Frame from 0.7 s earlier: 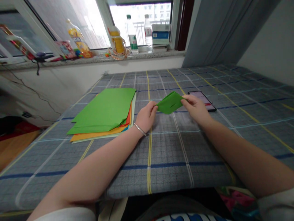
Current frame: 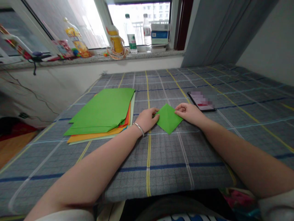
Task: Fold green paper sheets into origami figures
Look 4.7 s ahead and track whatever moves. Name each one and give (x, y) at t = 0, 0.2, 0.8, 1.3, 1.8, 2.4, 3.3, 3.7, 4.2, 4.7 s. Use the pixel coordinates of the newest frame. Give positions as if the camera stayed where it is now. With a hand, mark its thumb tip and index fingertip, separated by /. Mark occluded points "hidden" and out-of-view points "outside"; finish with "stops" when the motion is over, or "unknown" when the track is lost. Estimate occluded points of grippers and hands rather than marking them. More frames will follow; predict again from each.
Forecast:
folded green origami paper: (169, 118) (170, 123) (171, 125) (172, 124) (171, 123) (169, 119) (167, 115) (167, 116) stops
left hand: (158, 116)/(159, 113) (158, 117)/(160, 114) (164, 125)/(170, 117) (164, 131)/(170, 121) (165, 131)/(165, 127) (166, 124)/(162, 126) (162, 116)/(160, 119) (158, 121)/(155, 123) (155, 121)/(152, 125) (154, 122)/(151, 125)
right hand: (175, 113)/(175, 112) (174, 115)/(174, 114) (176, 117)/(170, 116) (179, 119)/(173, 116) (175, 126)/(173, 123) (176, 130)/(175, 124) (170, 117)/(175, 118) (169, 116)/(172, 116) stops

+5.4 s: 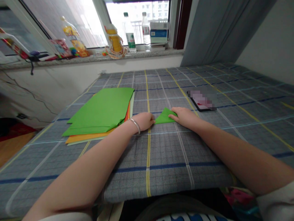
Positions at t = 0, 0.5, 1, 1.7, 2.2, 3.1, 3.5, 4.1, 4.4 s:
left hand: (155, 122)/(151, 125) (151, 119)/(149, 124) (162, 117)/(162, 113) (165, 118)/(166, 111) (165, 118)/(166, 111) (164, 113)/(166, 108) (169, 121)/(165, 119) (168, 120)/(164, 120) (168, 118)/(164, 119)
right hand: (169, 116)/(171, 116) (169, 116)/(172, 116) (170, 116)/(169, 110) (170, 115)/(169, 112) (170, 116)/(171, 112) (170, 110)/(173, 109) (169, 111)/(173, 110) (170, 111)/(172, 109) (168, 112)/(171, 109)

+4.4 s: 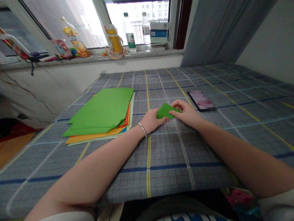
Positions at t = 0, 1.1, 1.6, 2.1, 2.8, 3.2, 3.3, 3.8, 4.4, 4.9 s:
left hand: (168, 119)/(164, 119) (166, 117)/(164, 117) (165, 116)/(164, 117) (164, 116)/(163, 117) (165, 118)/(163, 113) (162, 113)/(160, 111) (160, 111)/(159, 110) (165, 115)/(163, 103) (167, 116)/(165, 115) (168, 116)/(165, 115)
right hand: (169, 113)/(171, 109) (169, 117)/(170, 117) (172, 114)/(174, 117) (175, 114)/(174, 118) (175, 112)/(173, 113) (173, 111)/(176, 111) (175, 110)/(177, 111) (174, 110)/(173, 106) (169, 116)/(170, 115) (170, 115)/(171, 117)

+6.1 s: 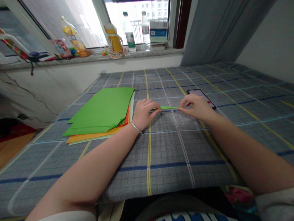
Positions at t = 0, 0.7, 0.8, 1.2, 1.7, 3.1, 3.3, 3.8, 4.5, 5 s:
folded green origami paper: (168, 108) (167, 113) (168, 113) (167, 112) (168, 110) (169, 105) (166, 105) (162, 102) (163, 104) (163, 107)
left hand: (160, 110)/(159, 110) (164, 112)/(164, 113) (164, 112)/(164, 114) (162, 113)/(162, 114) (156, 109)/(157, 109) (166, 113)/(165, 118) (162, 109)/(162, 116) (157, 104)/(158, 110) (162, 109)/(161, 101) (169, 111)/(166, 98)
right hand: (178, 108)/(181, 109) (169, 112)/(169, 114) (169, 113)/(169, 114) (171, 113)/(170, 115) (177, 108)/(176, 110) (168, 114)/(171, 116) (170, 112)/(171, 115) (171, 106)/(167, 110) (167, 113)/(162, 101) (164, 117)/(160, 103)

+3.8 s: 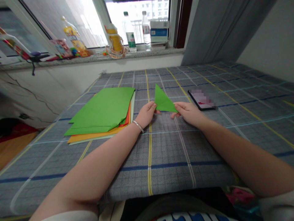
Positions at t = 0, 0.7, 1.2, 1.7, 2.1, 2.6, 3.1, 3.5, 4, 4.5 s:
folded green origami paper: (163, 101) (164, 104) (164, 107) (164, 106) (164, 106) (165, 106) (168, 106) (170, 111) (168, 112) (168, 114)
left hand: (158, 104)/(159, 109) (163, 109)/(162, 101) (170, 111)/(167, 98) (170, 112)/(166, 96) (170, 112)/(165, 97) (170, 112)/(165, 97) (170, 114)/(167, 96) (164, 115)/(168, 98) (161, 113)/(166, 102) (160, 113)/(165, 107)
right hand: (172, 106)/(168, 110) (168, 113)/(163, 100) (165, 117)/(161, 102) (166, 116)/(162, 103) (168, 117)/(162, 103) (169, 117)/(162, 104) (171, 113)/(166, 104) (172, 108)/(170, 111) (170, 109)/(165, 108) (171, 110)/(164, 107)

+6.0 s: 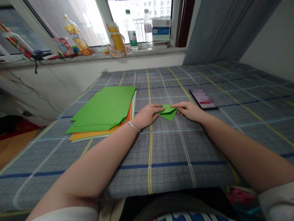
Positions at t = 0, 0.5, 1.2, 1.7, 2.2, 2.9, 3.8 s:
folded green origami paper: (168, 112) (167, 113) (168, 112) (167, 112) (169, 106) (167, 103) (165, 109)
left hand: (159, 115)/(166, 109) (159, 115)/(164, 113) (165, 116)/(166, 109) (165, 115)/(162, 109) (165, 109)/(163, 105) (168, 110)/(166, 111) (158, 101)/(158, 105)
right hand: (177, 109)/(170, 108) (171, 113)/(170, 112) (169, 118)/(167, 110) (169, 119)/(167, 111) (168, 111)/(171, 94) (167, 111)/(166, 109) (166, 116)/(166, 113)

